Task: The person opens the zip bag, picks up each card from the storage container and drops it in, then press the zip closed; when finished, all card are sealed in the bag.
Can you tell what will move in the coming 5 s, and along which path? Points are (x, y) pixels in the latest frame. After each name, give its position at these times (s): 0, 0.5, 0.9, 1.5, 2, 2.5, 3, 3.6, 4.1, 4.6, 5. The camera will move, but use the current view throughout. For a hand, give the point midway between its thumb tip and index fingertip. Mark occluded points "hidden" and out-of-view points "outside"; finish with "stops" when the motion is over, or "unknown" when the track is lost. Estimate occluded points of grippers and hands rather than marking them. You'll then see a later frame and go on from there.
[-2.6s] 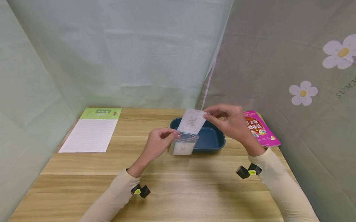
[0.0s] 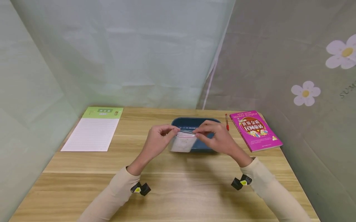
clear zip bag: (183, 142) (182, 142) (182, 142) (184, 143) (184, 144) (185, 146) (185, 146) (184, 148) (185, 147) (184, 146) (179, 149)
white card with drawing: (184, 142) (182, 144) (182, 145) (185, 146) (185, 147) (185, 150) (185, 149) (184, 151) (185, 151) (184, 150) (180, 152)
left hand: (172, 131) (173, 131) (172, 131) (174, 136) (171, 138) (171, 138) (172, 137) (177, 140) (176, 140) (171, 138) (168, 140)
right hand: (188, 135) (188, 137) (189, 137) (190, 137) (190, 139) (189, 139) (187, 140) (185, 142) (182, 141) (180, 142) (175, 142)

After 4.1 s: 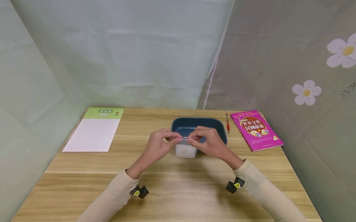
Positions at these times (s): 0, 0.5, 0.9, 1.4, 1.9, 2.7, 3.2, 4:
clear zip bag: (185, 147) (184, 146) (179, 149) (168, 144) (152, 139) (141, 142) (140, 143) (140, 145)
white card with drawing: (186, 150) (184, 150) (180, 152) (168, 148) (153, 143) (142, 146) stops
left hand: (176, 140) (171, 138) (169, 140) (155, 133) (139, 126) (127, 128) (128, 126) (129, 130)
right hand: (182, 141) (181, 142) (176, 142) (172, 137) (155, 128) (142, 131) (143, 129) (144, 133)

